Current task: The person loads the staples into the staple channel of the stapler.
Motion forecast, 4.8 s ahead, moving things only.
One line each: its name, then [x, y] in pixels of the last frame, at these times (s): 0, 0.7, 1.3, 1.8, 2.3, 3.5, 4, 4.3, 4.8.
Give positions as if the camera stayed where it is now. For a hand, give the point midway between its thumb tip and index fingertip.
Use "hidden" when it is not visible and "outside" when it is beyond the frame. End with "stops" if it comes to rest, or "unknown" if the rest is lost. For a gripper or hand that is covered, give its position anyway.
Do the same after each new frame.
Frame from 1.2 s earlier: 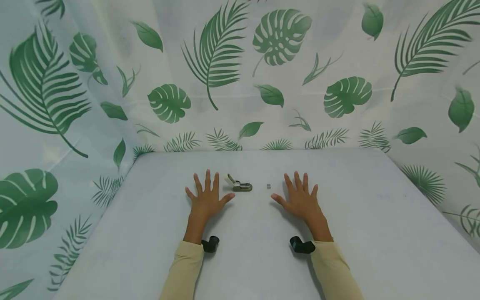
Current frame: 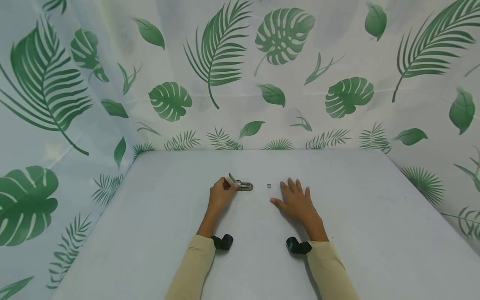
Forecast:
small white and metal stapler: [241, 185] [247, 188] [253, 191] [256, 194] stops
left hand: [243, 183] [249, 185] [254, 189] [256, 191] stops
right hand: [285, 191] [285, 191] [285, 191] [285, 190] [284, 189] [277, 185] [281, 180] stops

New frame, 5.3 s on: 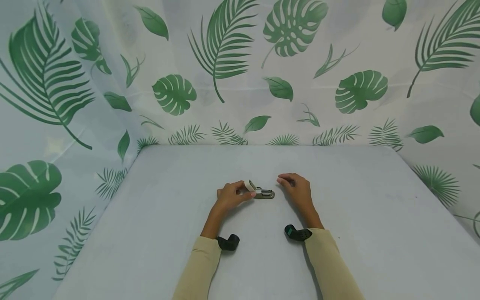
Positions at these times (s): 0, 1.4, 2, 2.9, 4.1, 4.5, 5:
small strip of staples: [278, 178] [272, 187] [263, 190] stops
right hand: [286, 178] [279, 187] [272, 191] stops

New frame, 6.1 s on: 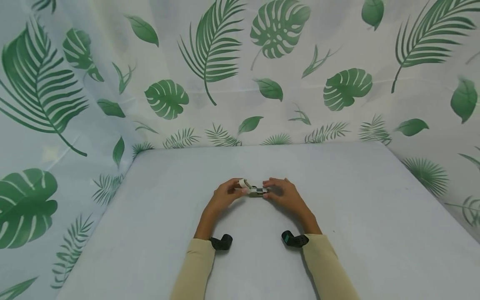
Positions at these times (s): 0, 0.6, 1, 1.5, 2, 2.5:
left hand: [255, 185] [260, 185] [263, 186] stops

